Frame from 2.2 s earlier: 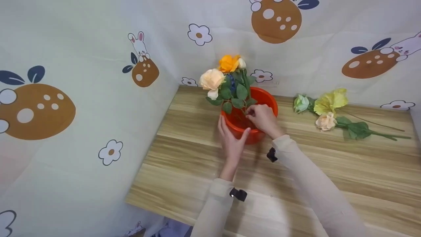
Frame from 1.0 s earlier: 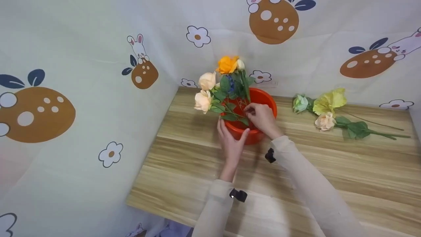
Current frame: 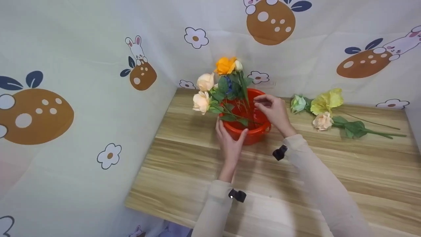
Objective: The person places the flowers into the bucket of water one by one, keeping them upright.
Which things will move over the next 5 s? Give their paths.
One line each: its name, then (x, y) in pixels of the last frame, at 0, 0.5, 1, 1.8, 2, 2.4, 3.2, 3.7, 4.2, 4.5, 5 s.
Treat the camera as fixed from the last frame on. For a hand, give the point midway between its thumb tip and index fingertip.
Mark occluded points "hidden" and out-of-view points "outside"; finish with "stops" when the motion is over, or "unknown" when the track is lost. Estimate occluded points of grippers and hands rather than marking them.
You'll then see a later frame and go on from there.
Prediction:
pale peach rose: (339, 125) (339, 125) (339, 125) (339, 125) (339, 125) (338, 127) (332, 124) (331, 120) (327, 113) (324, 107) (318, 99)
right hand: (252, 103) (281, 102) (310, 107) (365, 121) (368, 129) (364, 139) (359, 137) (358, 133) (353, 128) (349, 124) (340, 118)

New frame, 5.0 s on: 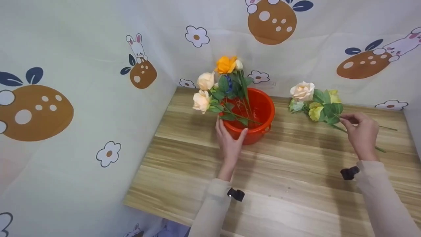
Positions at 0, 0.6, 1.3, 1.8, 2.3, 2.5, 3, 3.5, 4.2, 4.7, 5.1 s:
pale peach rose: (319, 99) (306, 88) (283, 75) (262, 66) (244, 63) (240, 68) (235, 82) (234, 86) (231, 92) stops
right hand: (339, 118) (321, 109) (296, 98) (276, 91) (257, 92) (251, 96) (247, 108) (247, 112) (247, 113) (253, 105) (283, 101)

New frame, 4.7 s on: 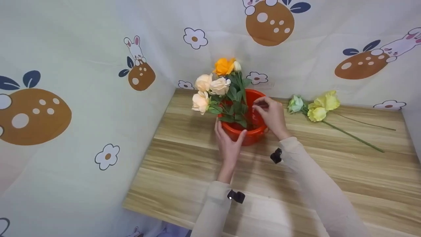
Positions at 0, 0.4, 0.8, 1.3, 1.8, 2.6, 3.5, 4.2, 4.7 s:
yellow iris flower: (326, 104) (326, 104) (326, 104) (326, 104) (326, 104) (322, 109) (327, 87) (307, 64) (280, 56)
right hand: (251, 106) (282, 102) (308, 106) (331, 114) (335, 120) (334, 120) (329, 99) (300, 81) (272, 77)

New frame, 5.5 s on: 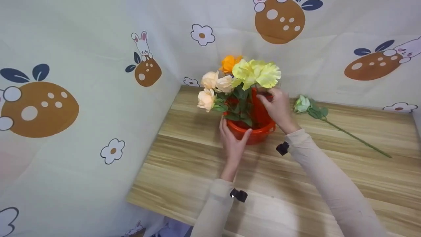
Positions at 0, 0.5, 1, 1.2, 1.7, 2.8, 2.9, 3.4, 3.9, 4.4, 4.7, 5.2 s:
light green rose: (314, 111) (314, 111) (314, 111) (314, 111) (314, 111) (319, 111) (317, 112) (316, 109) (315, 93) (314, 72) (310, 55) (284, 36)
right hand: (256, 95) (257, 99) (278, 99) (288, 100) (310, 109) (330, 132) (330, 133) (329, 130) (325, 118) (318, 103) (309, 91) (284, 75)

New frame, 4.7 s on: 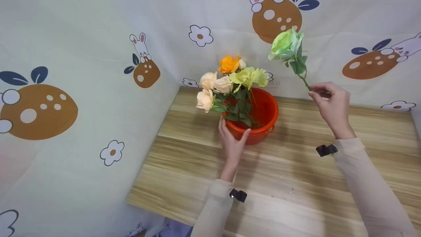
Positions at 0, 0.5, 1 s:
light green rose: (295, 58) (275, 38) (253, 52)
right hand: (307, 91) (282, 75) (256, 86)

